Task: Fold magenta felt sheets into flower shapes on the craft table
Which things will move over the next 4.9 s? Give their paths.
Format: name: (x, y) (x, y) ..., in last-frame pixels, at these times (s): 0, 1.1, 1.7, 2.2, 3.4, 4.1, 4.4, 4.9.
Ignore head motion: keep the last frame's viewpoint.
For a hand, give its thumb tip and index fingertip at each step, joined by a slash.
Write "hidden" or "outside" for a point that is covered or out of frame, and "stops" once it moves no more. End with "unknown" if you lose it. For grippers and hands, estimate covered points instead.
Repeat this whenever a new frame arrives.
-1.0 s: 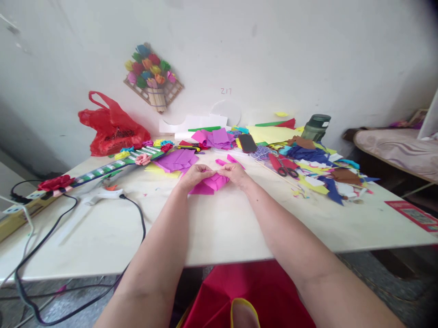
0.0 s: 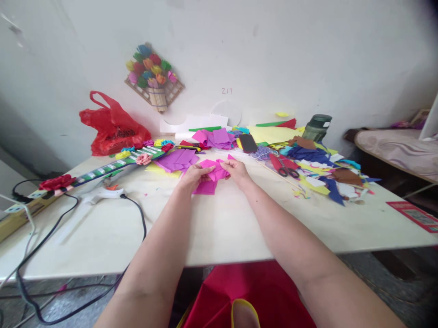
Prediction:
left hand: (215, 168)/(213, 168) (209, 165)/(207, 163) (208, 166)/(207, 162) (208, 168)/(208, 163) (206, 164)/(207, 162) (213, 165)/(211, 163) (211, 164)/(209, 162) (207, 163)/(205, 161)
right hand: (219, 163)/(221, 167) (214, 175)/(206, 170) (210, 173)/(206, 172) (212, 169)/(213, 171) (217, 166)/(219, 170) (217, 167)/(219, 171) (222, 159)/(220, 166) (223, 158)/(225, 165)

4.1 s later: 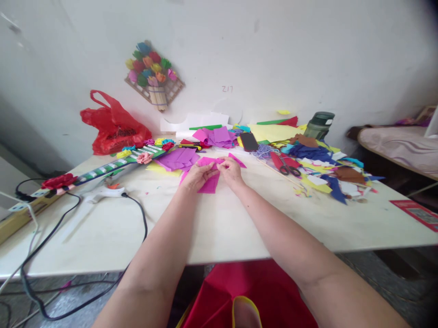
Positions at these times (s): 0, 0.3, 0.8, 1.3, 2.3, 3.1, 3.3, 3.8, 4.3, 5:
magenta felt sheet: (211, 164) (211, 162) (212, 161) (212, 162) (216, 170) (217, 168) (217, 168) (218, 169) (218, 169) (215, 164)
left hand: (214, 164)/(212, 162) (212, 162)/(210, 161) (208, 161)/(206, 160) (209, 161)/(206, 160) (219, 170)/(217, 161) (218, 165)/(213, 169) (218, 166)/(213, 169) (219, 168)/(216, 170) (217, 167)/(213, 170) (214, 162)/(211, 166)
right hand: (217, 165)/(220, 170) (223, 157)/(220, 165) (224, 157)/(225, 163) (219, 166)/(221, 167) (215, 166)/(219, 168) (219, 158)/(220, 164) (219, 159)/(220, 164) (218, 160)/(220, 166) (220, 160)/(223, 167) (214, 171)/(219, 169)

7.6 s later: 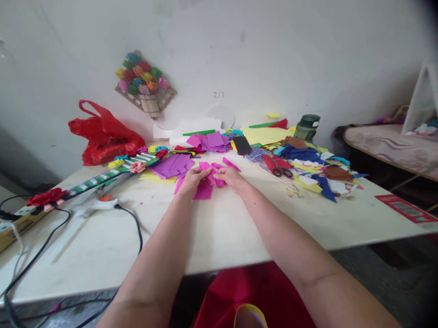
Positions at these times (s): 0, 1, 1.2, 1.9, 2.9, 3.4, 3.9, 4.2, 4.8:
left hand: (212, 170)/(211, 173) (218, 180)/(212, 181) (215, 177)/(210, 179) (214, 174)/(208, 176) (216, 180)/(210, 180) (214, 181)/(211, 177) (211, 179)/(210, 176) stops
right hand: (209, 176)/(217, 177) (212, 176)/(218, 178) (217, 165)/(218, 174) (215, 175)/(220, 176) (215, 181)/(216, 178) (214, 178)/(217, 175) stops

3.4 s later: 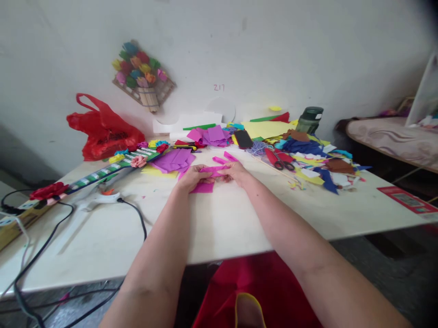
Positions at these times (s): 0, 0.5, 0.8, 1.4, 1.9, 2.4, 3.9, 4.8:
left hand: (215, 174)/(212, 171) (212, 172)/(211, 170) (211, 173)/(210, 169) (209, 172)/(210, 167) (207, 172)/(208, 168) (206, 172)/(207, 168) (205, 174)/(208, 169) (214, 170)/(207, 177)

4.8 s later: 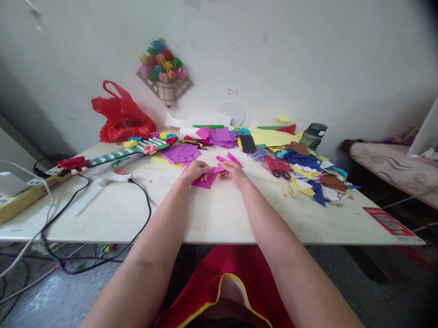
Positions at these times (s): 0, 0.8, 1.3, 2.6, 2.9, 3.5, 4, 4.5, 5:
right hand: (219, 164)/(219, 166) (213, 169)/(216, 171) (217, 164)/(221, 168) (219, 163)/(224, 169) (219, 164)/(223, 170) (218, 161)/(220, 167) (219, 160)/(224, 169) (221, 159)/(226, 168) (223, 158)/(228, 167)

